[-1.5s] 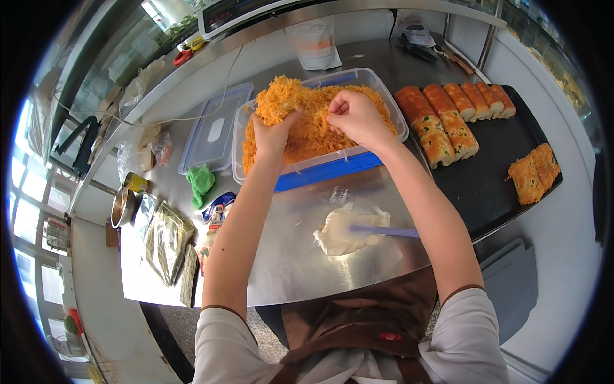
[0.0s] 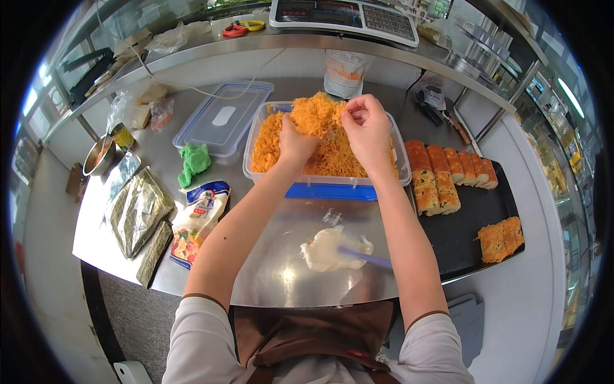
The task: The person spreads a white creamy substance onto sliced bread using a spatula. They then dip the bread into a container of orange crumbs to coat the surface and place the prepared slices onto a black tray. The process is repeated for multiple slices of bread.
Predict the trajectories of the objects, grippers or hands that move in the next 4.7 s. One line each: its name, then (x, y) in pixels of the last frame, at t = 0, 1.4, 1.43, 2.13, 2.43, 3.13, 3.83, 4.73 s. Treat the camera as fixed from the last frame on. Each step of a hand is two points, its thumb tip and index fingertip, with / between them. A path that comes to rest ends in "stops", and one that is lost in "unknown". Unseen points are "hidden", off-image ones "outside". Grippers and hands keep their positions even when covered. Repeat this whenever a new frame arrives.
bread roll coated in orange floss: (317, 115) (349, 130) (347, 130) (330, 103) (327, 109) (335, 112) (332, 110) (326, 123)
left hand: (321, 136)/(297, 117) (299, 151)/(298, 140) (301, 151)/(299, 139) (358, 114)/(350, 114) (337, 132)/(321, 112) (342, 133)/(331, 122) (327, 127)/(323, 110) (307, 145)/(304, 130)
right hand: (338, 114)/(343, 111) (353, 153)/(354, 121) (352, 153)/(353, 123) (335, 126)/(351, 111) (361, 135)/(363, 119) (345, 110)/(347, 100) (371, 130)/(374, 122) (346, 108)/(347, 100)

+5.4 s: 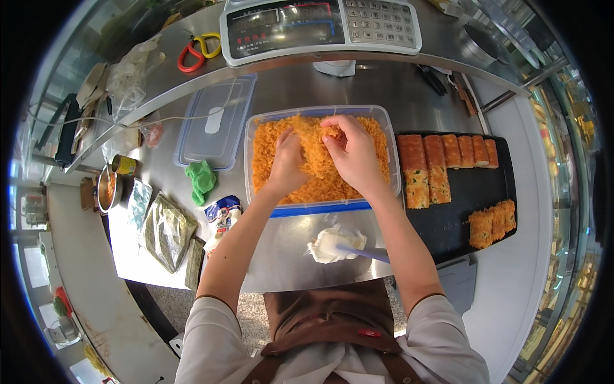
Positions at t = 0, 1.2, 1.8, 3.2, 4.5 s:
bread roll coated in orange floss: (315, 144) (308, 141) (308, 139) (304, 138) (308, 144)
left hand: (304, 168)/(300, 155) (312, 165)/(297, 143) (305, 162)/(287, 139) (304, 159)/(290, 141) (300, 155)/(295, 138)
right hand: (326, 134)/(327, 122) (333, 149)/(337, 137) (338, 150)/(345, 140) (329, 144)/(334, 133) (339, 130)/(323, 124)

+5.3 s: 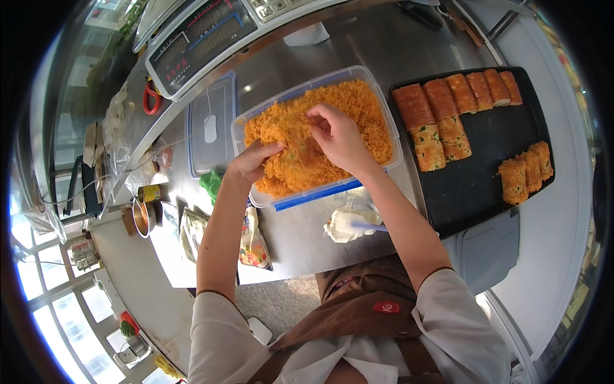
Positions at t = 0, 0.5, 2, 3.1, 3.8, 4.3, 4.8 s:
bread roll coated in orange floss: (292, 136) (292, 135) (292, 118) (331, 96) (352, 96) (330, 111) (325, 117)
left hand: (282, 141)/(285, 133) (276, 139)/(280, 137) (290, 119)/(293, 115) (311, 117)/(313, 115) (302, 138)/(296, 135) (304, 133)/(313, 120) (306, 136)/(309, 125)
right hand: (313, 125)/(313, 115) (343, 120)/(340, 111) (307, 135)/(305, 124) (313, 120)/(322, 93) (322, 114)/(330, 92) (315, 126)/(318, 108) (324, 110)/(329, 99)

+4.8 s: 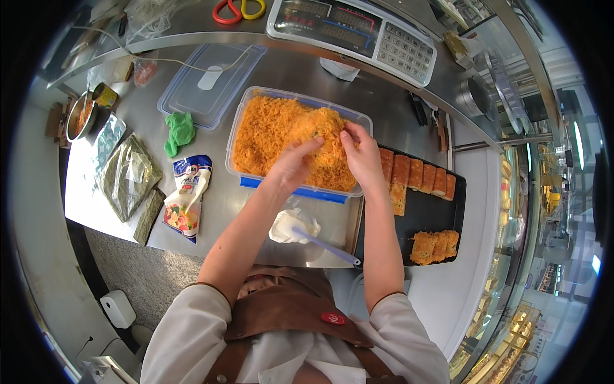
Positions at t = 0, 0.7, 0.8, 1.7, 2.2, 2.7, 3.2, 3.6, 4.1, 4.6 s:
bread roll coated in orange floss: (319, 134) (312, 133) (310, 131) (409, 210) (403, 245) stops
bread roll with green scallion flecks: (397, 200) (397, 200) (397, 200) (397, 200) (397, 200) (397, 200) (397, 200) (404, 206) (358, 267) (250, 260)
left hand: (322, 140)/(323, 134) (308, 139)/(310, 132) (308, 140)/(309, 132) (310, 137)/(326, 142) (310, 149)/(324, 151) (297, 153)/(312, 152) (289, 168)/(307, 161) (291, 199)/(313, 198) (327, 260)/(334, 233) (242, 240)/(247, 222)
right hand: (342, 131)/(344, 126) (352, 130)/(359, 125) (329, 128)/(341, 118) (405, 213)/(409, 204) (397, 248)/(414, 249) (403, 234)/(423, 233) (388, 197)/(396, 197) (413, 203)/(409, 199) (342, 245)/(372, 236) (318, 268)/(332, 263)

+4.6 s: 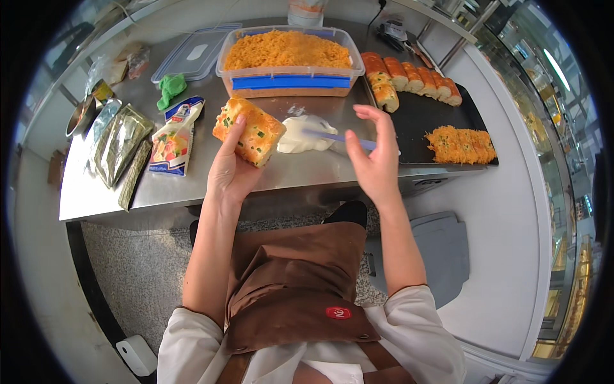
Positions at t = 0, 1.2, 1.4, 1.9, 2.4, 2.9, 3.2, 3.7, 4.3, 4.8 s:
bread roll with green scallion flecks: (248, 132) (273, 108) (274, 109) (275, 120) (248, 111) (271, 110) (269, 109) (283, 120) (271, 121) (274, 110)
spatula with lavender handle: (338, 137) (356, 121) (334, 128) (329, 116) (361, 142) (364, 129) (353, 127) (339, 108) (338, 119) (351, 119)
left hand: (238, 117)/(244, 114) (293, 133)/(266, 100) (295, 136)/(270, 100) (296, 136)/(279, 111) (269, 124)/(249, 108) (293, 130)/(269, 106) (298, 126)/(279, 104) (309, 136)/(293, 107) (300, 129)/(287, 104) (295, 138)/(274, 102)
right hand: (347, 135)/(360, 110) (376, 145)/(366, 137) (363, 141)/(356, 128) (351, 129)/(348, 115) (384, 153)/(383, 144) (382, 155)/(372, 149) (377, 145)/(372, 131) (363, 124)/(359, 107) (371, 132)/(365, 115) (375, 139)/(372, 124)

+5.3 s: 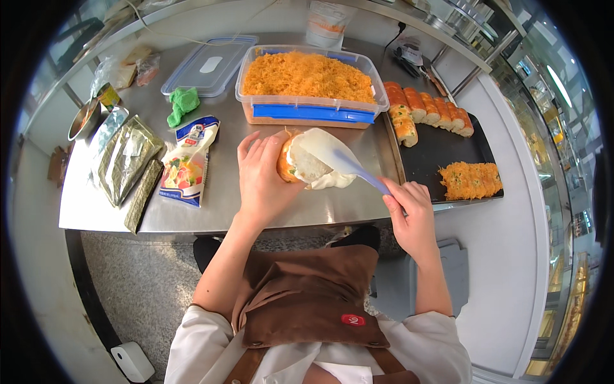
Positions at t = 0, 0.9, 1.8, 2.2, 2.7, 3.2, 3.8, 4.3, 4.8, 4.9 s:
bread roll with green scallion flecks: (304, 160) (283, 152) (302, 152) (307, 156) (309, 161) (308, 156) (310, 154) (307, 153) (271, 137) (267, 138)
spatula with lavender handle: (363, 173) (388, 175) (374, 173) (370, 170) (359, 170) (368, 182) (360, 179) (368, 167) (361, 164) (360, 160)
left hand: (307, 172)/(292, 139) (300, 162)/(278, 137) (318, 164)/(296, 136) (319, 171)/(299, 140) (316, 177)/(297, 138) (310, 170)/(299, 136) (319, 173)/(303, 134) (316, 171)/(299, 131) (258, 120)/(271, 119) (250, 120)/(265, 119)
right hand: (387, 195)/(386, 180) (406, 195)/(407, 186) (396, 198)/(394, 185) (387, 197)/(384, 183) (383, 194)/(380, 179) (392, 200)/(391, 184) (390, 196)/(388, 177) (394, 189)/(392, 169) (375, 176)/(375, 169) (376, 174)/(376, 167)

